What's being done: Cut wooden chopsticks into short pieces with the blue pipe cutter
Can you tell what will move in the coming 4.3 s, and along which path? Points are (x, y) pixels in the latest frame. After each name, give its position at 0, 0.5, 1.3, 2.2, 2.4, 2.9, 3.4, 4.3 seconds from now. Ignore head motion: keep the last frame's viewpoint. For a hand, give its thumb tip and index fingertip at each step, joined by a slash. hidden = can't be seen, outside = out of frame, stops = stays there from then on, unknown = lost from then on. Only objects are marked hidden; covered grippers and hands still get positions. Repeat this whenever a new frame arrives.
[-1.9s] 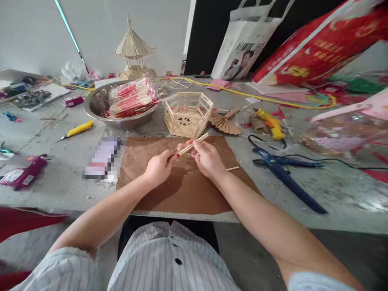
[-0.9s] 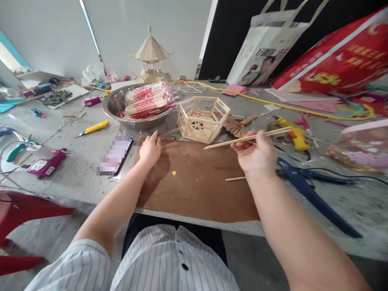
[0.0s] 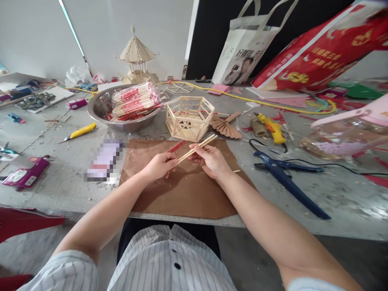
hexagonal wooden stick model: (190, 119) (190, 119) (190, 119) (189, 118) (188, 118) (188, 121) (194, 129) (193, 128)
clear and red chopstick wrapper: (175, 148) (192, 164) stops
wooden chopstick: (194, 150) (189, 156) (199, 149) (164, 140) (164, 139) (184, 144) (188, 157) (185, 153)
wooden chopstick: (195, 152) (190, 157) (201, 150) (166, 140) (166, 139) (185, 146) (189, 158) (185, 156)
left hand: (181, 160)/(179, 165) (182, 165)/(181, 169) (186, 167)/(186, 168) (168, 152)/(168, 151) (167, 152)/(169, 151) (165, 157)/(169, 159) (169, 161)/(173, 160) (164, 153)/(170, 151)
right hand: (196, 148)/(191, 147) (193, 150)/(190, 150) (192, 157)/(187, 155) (198, 135)/(197, 132) (195, 131)/(195, 132) (195, 132)/(196, 133) (209, 143)/(209, 143) (204, 157)/(202, 156)

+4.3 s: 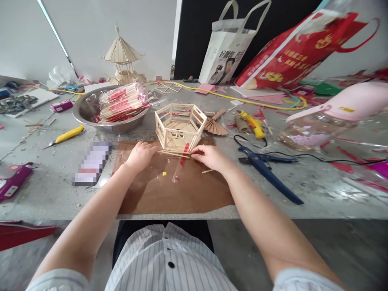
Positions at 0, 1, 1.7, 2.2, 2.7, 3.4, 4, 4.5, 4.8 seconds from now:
wooden chopstick: (175, 155) (179, 153) (173, 163) stops
left hand: (154, 154)/(159, 151) (156, 148)/(164, 145) (164, 148)/(163, 147) (164, 146)/(162, 146) stops

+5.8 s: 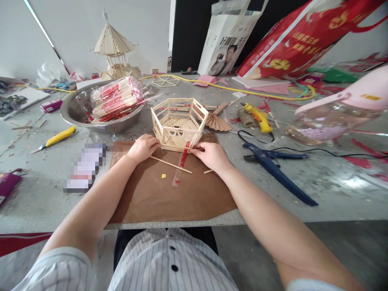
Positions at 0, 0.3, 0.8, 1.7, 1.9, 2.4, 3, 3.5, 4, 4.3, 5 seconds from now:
blue pipe cutter: (269, 164) (269, 164) (269, 164) (269, 164) (269, 164) (269, 164) (269, 164) (269, 164) (273, 164) (271, 159) (172, 136)
wooden chopstick: (176, 147) (176, 147) (176, 147) (176, 147) (176, 147) (176, 147) (176, 147) (172, 142) (170, 142) (158, 143) (138, 132)
left hand: (160, 145)/(160, 145) (160, 145)/(160, 145) (160, 145)/(160, 145) (160, 145)/(160, 145) (160, 145)/(160, 145) (160, 145)/(160, 145) (160, 145)/(160, 144) (159, 145)/(159, 145) (157, 152)/(157, 154) (152, 151)/(151, 155) (140, 144)/(141, 152)
right hand: (191, 150)/(191, 149) (190, 150)/(191, 149) (190, 150)/(191, 150) (191, 151)/(190, 150) (191, 151)/(190, 150) (190, 151)/(190, 150) (189, 150)/(190, 149) (187, 144)/(188, 145) (254, 163)/(268, 160) (270, 166)/(278, 167) (168, 158)/(175, 159)

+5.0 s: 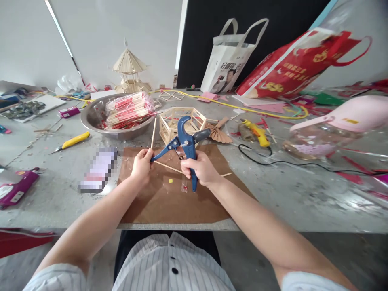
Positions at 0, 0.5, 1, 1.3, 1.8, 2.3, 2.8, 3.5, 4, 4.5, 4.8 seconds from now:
blue pipe cutter: (185, 144) (193, 168) (181, 156) (180, 158) (178, 161) (179, 163) (178, 163) (179, 168) (179, 167) (195, 166) (214, 164)
wooden chopstick: (153, 139) (168, 145) (168, 139) (176, 145) (176, 151) (176, 153) (175, 152) (168, 157) (162, 161) (158, 163) (159, 159)
left hand: (154, 149)/(154, 156) (165, 154)/(164, 161) (164, 153)/(163, 159) (170, 157)/(167, 163) (171, 159)/(169, 166) (171, 162)/(168, 170) (169, 161)/(169, 167) (166, 165)/(165, 172) (165, 164)/(162, 172) (165, 160)/(162, 167) (164, 159)/(164, 159)
right hand: (181, 163)/(186, 164) (178, 180)/(170, 166) (188, 166)/(187, 154) (186, 168)/(185, 156) (185, 172)/(183, 159) (185, 172)/(184, 164) (184, 171)/(186, 166) (172, 159)/(187, 179) (171, 155)/(186, 175) (194, 171)/(202, 166) (213, 169)/(217, 161)

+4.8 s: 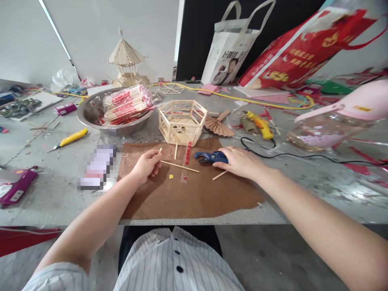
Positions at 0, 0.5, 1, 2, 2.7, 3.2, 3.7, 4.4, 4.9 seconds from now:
blue pipe cutter: (215, 158) (225, 161) stops
wooden chopstick: (158, 154) (156, 160) (156, 157) (169, 159) (167, 160) (169, 162) (158, 156) (161, 157) (165, 158)
wooden chopstick: (179, 166) (179, 166) (179, 166) (179, 166) (179, 166) (179, 166) (171, 163) (181, 141) (193, 138)
short wooden chopstick piece: (176, 151) (175, 151) (178, 144) (172, 156) (170, 159) (172, 161) (160, 155) (163, 157) (167, 157)
left hand: (163, 154)/(164, 155) (163, 155)/(165, 155) (163, 153)/(164, 152) (174, 166)/(176, 164) (173, 168)/(175, 168) (175, 169)/(174, 171) (167, 156)/(165, 156) (169, 158)/(168, 157) (171, 163)/(171, 164)
right hand: (214, 163)/(218, 154) (182, 154)/(176, 153) (177, 145)/(174, 144) (170, 159)/(168, 158) (171, 163)/(166, 161) (171, 159)/(168, 158) (177, 163)/(177, 165) (179, 153)/(178, 150) (184, 151)/(182, 148)

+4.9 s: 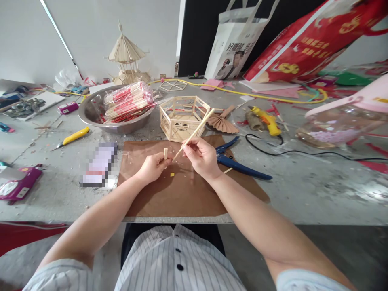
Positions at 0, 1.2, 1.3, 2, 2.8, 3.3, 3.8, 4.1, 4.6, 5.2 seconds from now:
blue pipe cutter: (227, 159) (227, 159) (227, 159) (227, 159) (227, 159) (227, 159) (227, 159) (226, 160) (236, 142) (201, 127)
clear and red chopstick wrapper: (185, 172) (185, 172) (185, 172) (185, 172) (185, 172) (206, 162) (248, 225) outside hidden hidden
wooden chopstick: (193, 135) (174, 142) (175, 142) (179, 140) (168, 143) (169, 143) (167, 146) (167, 143) stops
left hand: (171, 161)/(172, 162) (176, 164)/(179, 165) (177, 164)/(180, 165) (179, 165)/(178, 165) (173, 160)/(172, 162) (174, 161)/(173, 163) (172, 160)/(171, 162) (173, 161)/(172, 162) (172, 159)/(175, 157) (172, 161)/(176, 161)
right hand: (184, 148)/(182, 146) (174, 154)/(171, 153) (173, 156)/(172, 154) (172, 157)/(172, 158) (221, 151)/(223, 144) (218, 159)/(207, 156) unknown

